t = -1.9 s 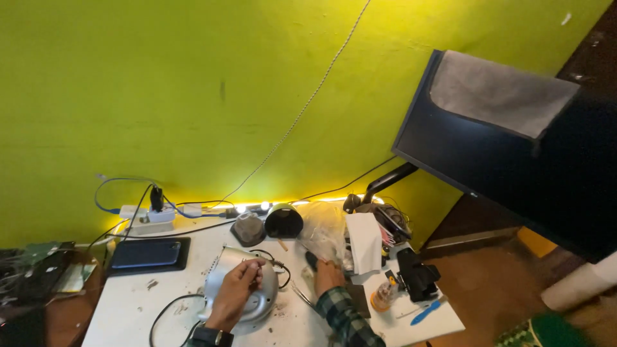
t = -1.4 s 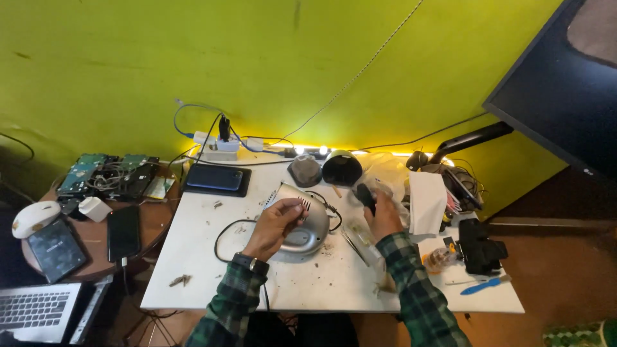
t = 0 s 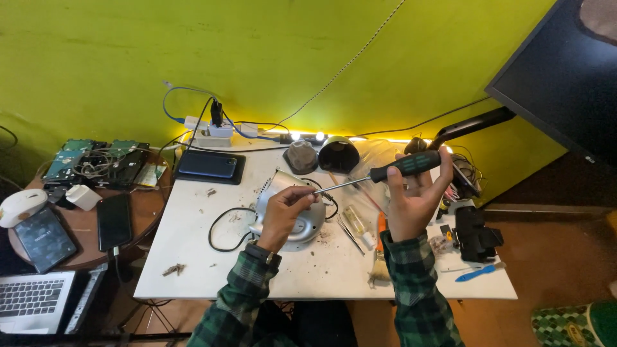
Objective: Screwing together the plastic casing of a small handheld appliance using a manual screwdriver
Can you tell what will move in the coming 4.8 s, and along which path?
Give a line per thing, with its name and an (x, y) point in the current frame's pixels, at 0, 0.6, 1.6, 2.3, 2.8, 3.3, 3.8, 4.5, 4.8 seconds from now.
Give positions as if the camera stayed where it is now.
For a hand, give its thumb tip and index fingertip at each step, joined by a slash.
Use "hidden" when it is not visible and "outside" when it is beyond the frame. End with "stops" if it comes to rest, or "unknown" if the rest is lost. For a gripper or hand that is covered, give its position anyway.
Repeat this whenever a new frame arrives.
black and green handled screwdriver: (388, 173) (362, 164) (323, 168) (323, 171) (317, 168) (315, 171) (318, 168) (317, 161) (319, 158)
silver handheld vacuum body: (293, 210) (293, 210) (285, 202) (291, 202) (288, 202) (284, 201) (285, 204) (292, 203) (294, 203)
left hand: (315, 198)/(314, 188) (298, 172)/(296, 162) (296, 169)/(282, 172) (301, 176)/(311, 181) (297, 177)/(307, 181) stops
right hand: (393, 169)/(448, 150) (359, 166)/(400, 147) (320, 173)/(328, 150) (320, 177)/(320, 165) (308, 172)/(319, 157) (311, 178)/(313, 162) (319, 176)/(314, 158) (307, 160)/(318, 150) (310, 162)/(322, 147)

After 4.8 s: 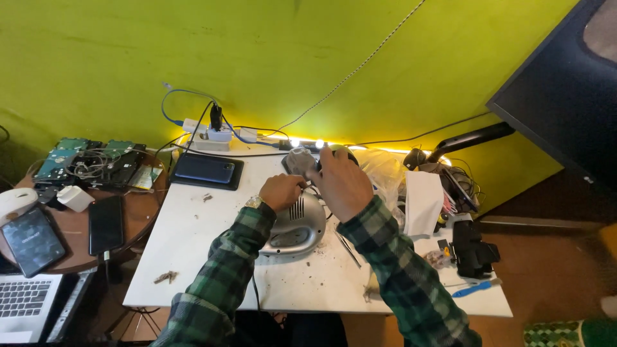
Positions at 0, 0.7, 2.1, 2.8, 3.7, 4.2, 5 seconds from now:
black and green handled screwdriver: (319, 171) hidden (314, 175) (313, 179) (314, 175) (314, 179) (313, 183)
left hand: (298, 187)/(303, 190) (298, 187)/(300, 192) (297, 182)/(290, 189) stops
right hand: (310, 174)/(323, 159) (304, 182)/(311, 171) (307, 177)/(319, 164) (312, 188)/(309, 172) (310, 179)/(318, 159) (315, 190)/(318, 167) (304, 186)/(314, 170)

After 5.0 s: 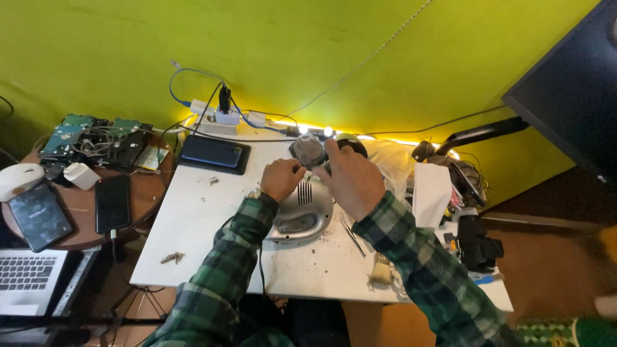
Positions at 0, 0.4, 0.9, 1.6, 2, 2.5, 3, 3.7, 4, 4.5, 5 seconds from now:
black and green handled screwdriver: (326, 168) (326, 164) (288, 164) (231, 173) (294, 150) (428, 152) (426, 151) (403, 158) (386, 179) (375, 199) (371, 204)
small metal screw: hidden hidden hidden (211, 194) (269, 188) (353, 182) (351, 182) (344, 186) (339, 197) (334, 212) (331, 215)
left hand: (305, 168)/(300, 173) (302, 164)/(296, 172) (216, 175)/(224, 170) (213, 194)/(211, 191) (263, 192)/(271, 185) (351, 189)/(353, 178) (351, 192)/(350, 180) (347, 195)/(347, 180) (331, 213)/(332, 199) (326, 222)/(312, 222) (325, 226)/(311, 223)
right hand: (317, 171)/(327, 155) (322, 173)/(322, 146) (289, 153)/(299, 125) (226, 170)/(231, 146) (292, 137)/(305, 107) (442, 133)/(466, 109) (444, 127)/(469, 107) (406, 150)/(442, 116) (388, 175)/(415, 149) (376, 200)/(400, 177) (371, 204)/(391, 182)

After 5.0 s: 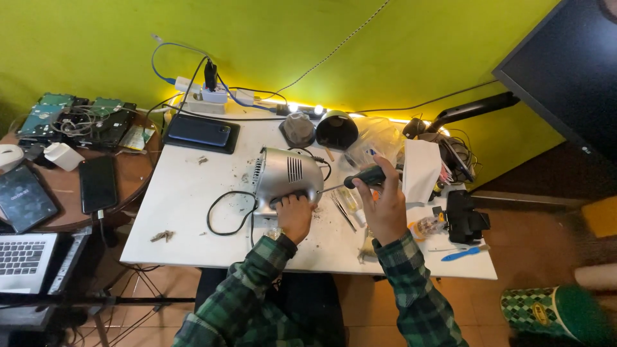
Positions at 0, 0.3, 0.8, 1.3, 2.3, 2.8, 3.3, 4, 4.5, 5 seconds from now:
black and green handled screwdriver: (359, 180) (352, 182) (339, 187) stops
right hand: (359, 181)/(379, 158) (353, 186)/(372, 165) (346, 192)/(339, 172) (336, 192)/(340, 174) (339, 180)/(353, 181) (341, 198)/(340, 183) (336, 194)/(340, 180) (335, 188)/(346, 179) (344, 199)/(338, 183) (340, 193)/(337, 182)

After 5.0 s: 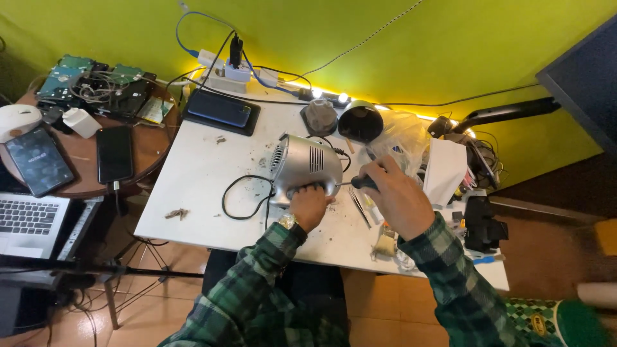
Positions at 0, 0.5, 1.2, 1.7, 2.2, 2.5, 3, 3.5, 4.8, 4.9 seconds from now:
black and green handled screwdriver: (362, 181) (365, 180) (369, 164) (270, 161) (255, 156) (291, 146) (308, 144) (319, 143) (288, 149) (286, 152)
small metal screw: hidden hidden hidden hidden (233, 198) (255, 182) (265, 179) (269, 180) (275, 181) (274, 181)
left hand: (334, 199)/(316, 195) (332, 200)/(316, 195) (308, 199)/(307, 194) (217, 219)/(214, 212) (232, 200)/(229, 198) (253, 188)/(256, 178) (265, 186)/(265, 173) (270, 186)/(270, 175) (275, 189)/(275, 192) (274, 189)/(274, 192)
right hand: (365, 189)/(363, 177) (365, 188)/(369, 172) (360, 162)/(383, 137) (267, 154)/(281, 117) (254, 142)/(269, 106) (298, 136)/(319, 103) (316, 133)/(339, 102) (332, 124)/(358, 99) (293, 150)/(306, 113) (291, 154)/(302, 118)

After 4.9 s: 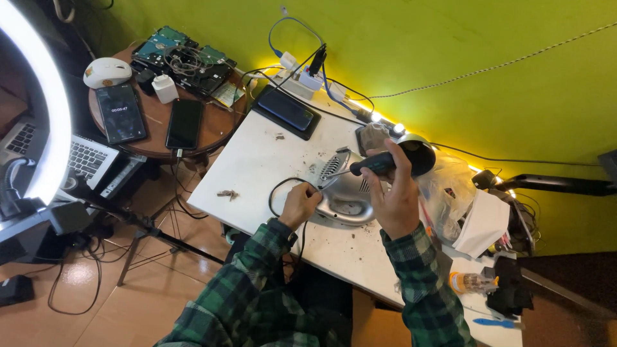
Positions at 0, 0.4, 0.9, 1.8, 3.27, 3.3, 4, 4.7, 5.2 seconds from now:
black and green handled screwdriver: (365, 166) (362, 177) (364, 183) (359, 183) (356, 177) (356, 178) (355, 173) (350, 171) (354, 176)
left hand: (319, 195)/(317, 197) (318, 181)/(321, 174) (321, 178)/(322, 176) (320, 179)/(322, 176) (349, 183)/(330, 177) (350, 183)/(330, 177) (350, 183)/(329, 175) stops
right hand: (368, 169)/(392, 140) (365, 182)/(389, 155) (366, 187)/(390, 165) (356, 188)/(373, 169) (354, 185)/(355, 168) (353, 186)/(350, 169) (353, 185)/(356, 170) (345, 167)/(359, 166) (357, 191)/(354, 167)

